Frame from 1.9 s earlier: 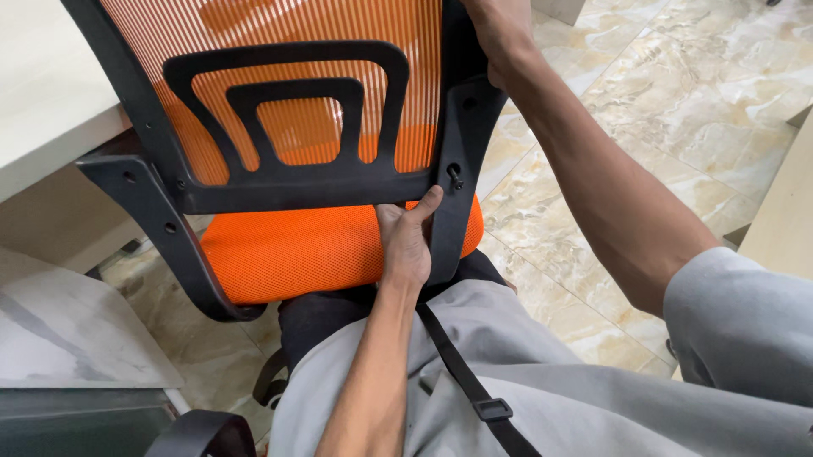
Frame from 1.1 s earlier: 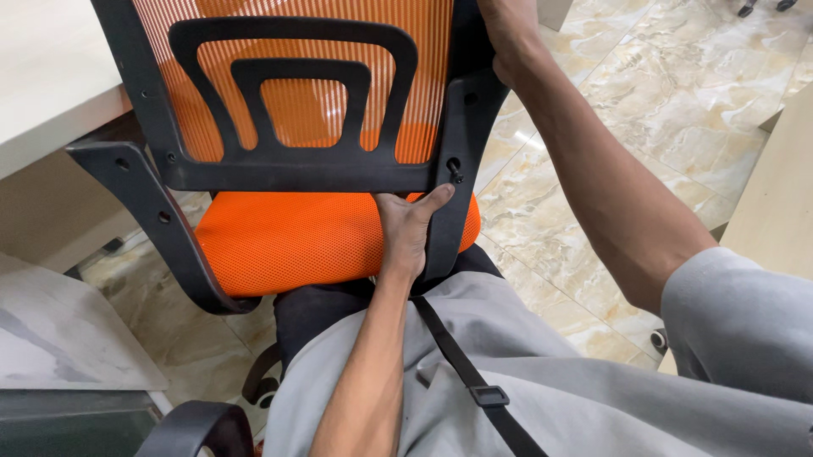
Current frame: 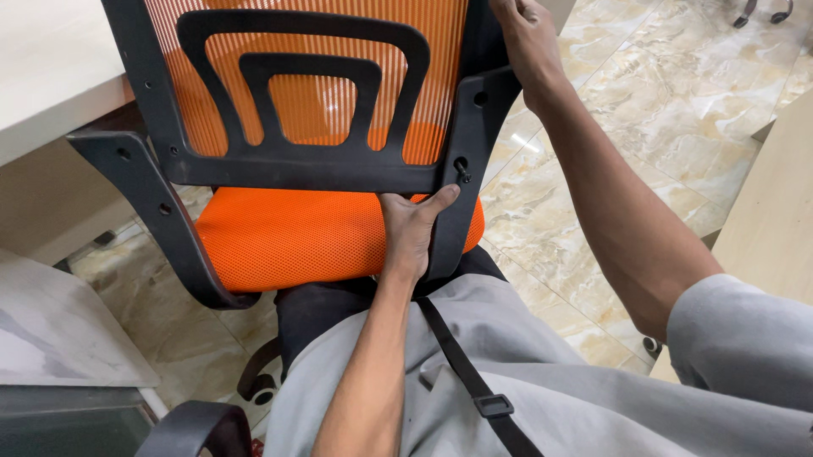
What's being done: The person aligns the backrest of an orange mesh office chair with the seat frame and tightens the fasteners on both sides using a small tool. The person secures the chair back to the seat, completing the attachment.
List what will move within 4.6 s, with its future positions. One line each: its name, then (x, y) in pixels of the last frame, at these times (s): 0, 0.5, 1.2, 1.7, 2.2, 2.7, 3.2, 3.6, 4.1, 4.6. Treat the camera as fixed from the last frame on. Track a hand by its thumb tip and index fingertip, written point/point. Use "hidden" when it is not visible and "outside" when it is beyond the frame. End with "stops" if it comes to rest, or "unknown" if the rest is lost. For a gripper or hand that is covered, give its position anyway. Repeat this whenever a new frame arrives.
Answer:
black bolt: (464, 173) (465, 171) (509, 156) (472, 169) (465, 169) (463, 167) stops
left hand: (456, 190)/(412, 161) (454, 183)/(442, 180) (452, 190)/(411, 163) (453, 190)/(410, 161) (452, 192)/(413, 163) (452, 189)/(424, 172) (450, 189)/(431, 170) (452, 190)/(443, 181) (452, 190)/(441, 183) (449, 187)/(440, 176)
right hand: outside/(489, 8) (455, 187)/(472, 165) (519, 156)/(519, 154) (486, 173)/(486, 170) (469, 176)/(476, 170) (464, 173)/(468, 169) (452, 161)/(462, 158) (445, 162)/(476, 161) (456, 166)/(467, 162) (441, 175)/(464, 152)

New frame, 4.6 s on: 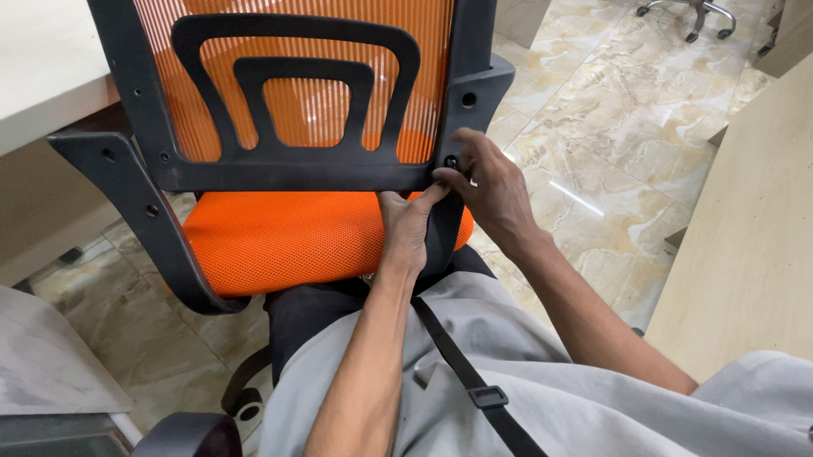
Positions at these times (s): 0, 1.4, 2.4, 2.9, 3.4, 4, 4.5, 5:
black bolt: (452, 163) hidden hidden (522, 118) hidden hidden hidden hidden
left hand: (447, 182)/(438, 173) (449, 183)/(439, 177) (419, 170)/(429, 171) (421, 162)/(429, 178) (421, 166)/(430, 176) (416, 169)/(423, 171) (415, 168)/(433, 173) (426, 171)/(431, 162)
right hand: (440, 171)/(460, 149) (457, 165)/(447, 154) (449, 158)/(462, 159) (544, 105)/(536, 107) (475, 47)/(474, 58) (477, 41)/(471, 51) (476, 42)/(471, 45) (478, 38)/(472, 41)

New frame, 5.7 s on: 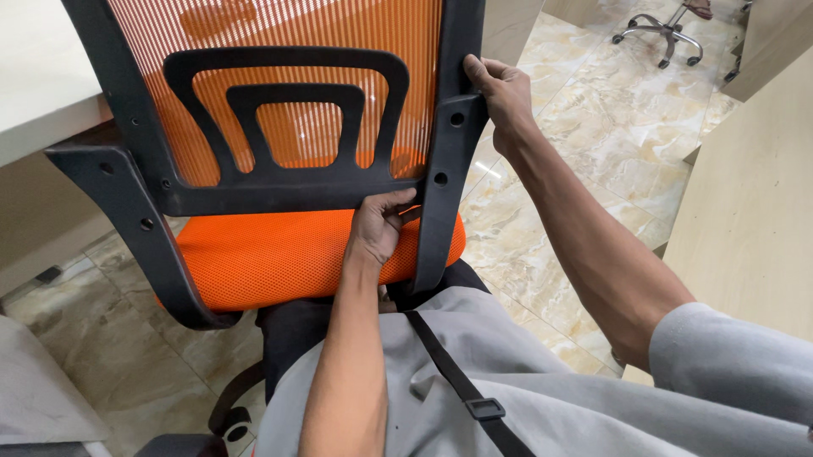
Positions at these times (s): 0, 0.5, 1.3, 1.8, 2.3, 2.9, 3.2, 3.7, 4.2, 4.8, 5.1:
black bolt: hidden hidden hidden hidden (479, 175) (468, 188) (456, 172) (447, 178) (448, 177) hidden hidden
left hand: (409, 191)/(413, 186) (392, 198)/(390, 200) (398, 201)/(388, 204) (397, 201)/(386, 204) (399, 201)/(389, 203) stops
right hand: (466, 59)/(459, 70) (460, 65)/(453, 75) (462, 61)/(456, 74) (526, 112)/(522, 94) (499, 158)/(484, 153) (469, 167)/(464, 168) (470, 166)/(458, 162) (451, 184)/(458, 176) (448, 184)/(452, 177) (433, 175)/(455, 184) (435, 166)/(456, 189)

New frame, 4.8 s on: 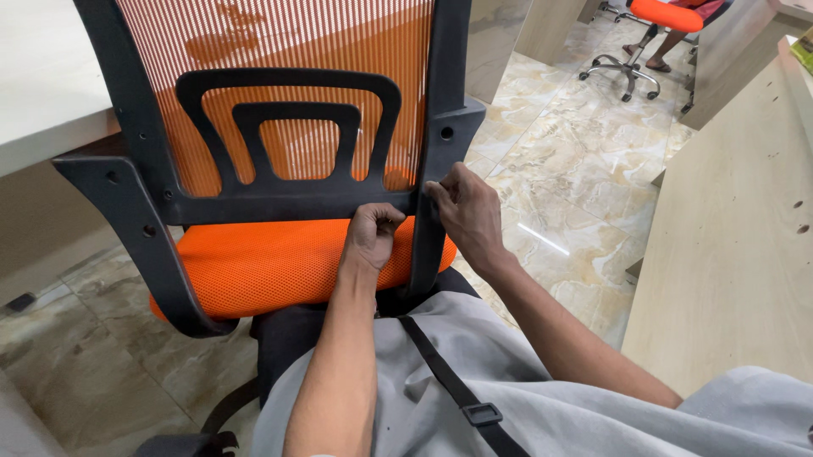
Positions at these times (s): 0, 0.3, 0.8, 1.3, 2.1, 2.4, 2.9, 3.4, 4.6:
right hand: (425, 185)/(445, 193) (426, 177)/(446, 198) (430, 184)/(439, 180) (423, 180)/(444, 186) (435, 195)/(439, 180) (428, 182)/(449, 188) (420, 174)/(447, 188) (427, 204)/(438, 180) (419, 186)/(441, 178)

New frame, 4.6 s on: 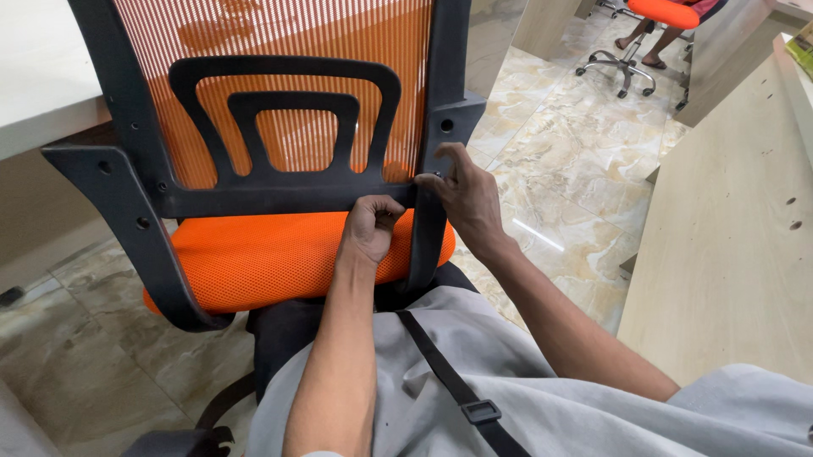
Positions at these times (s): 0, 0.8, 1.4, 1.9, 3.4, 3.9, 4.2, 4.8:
black bolt: (437, 175) (437, 174) (437, 173) (464, 167) (438, 179) (435, 179) (434, 178) (450, 171)
right hand: (420, 178)/(441, 171) (424, 177)/(440, 174) (433, 176)/(446, 175) (475, 161)/(477, 164) (437, 184)/(446, 182) (437, 185)/(446, 184) (432, 182)/(443, 181) (419, 169)/(450, 182)

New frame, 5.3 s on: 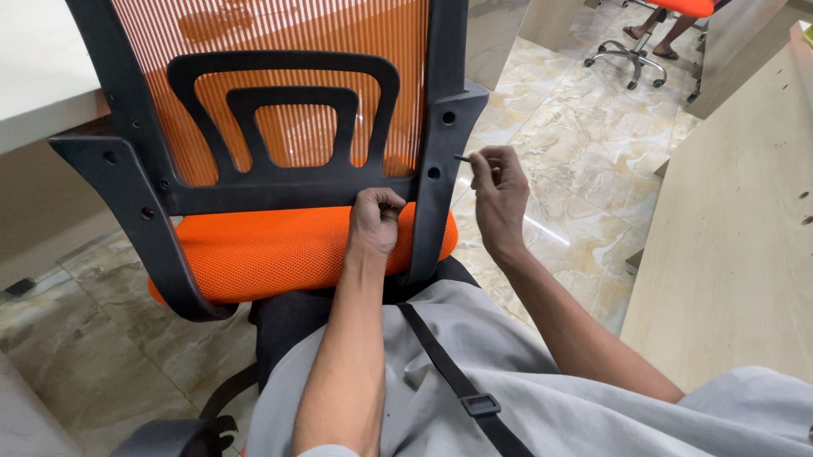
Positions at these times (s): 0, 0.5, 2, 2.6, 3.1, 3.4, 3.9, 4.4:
right hand: (474, 156)/(475, 160) (461, 176)/(443, 190) (454, 184)/(442, 178) (451, 169)/(436, 179) (448, 171)/(438, 176) (452, 173)/(438, 180) (456, 170)/(446, 181) (464, 169)/(448, 180)

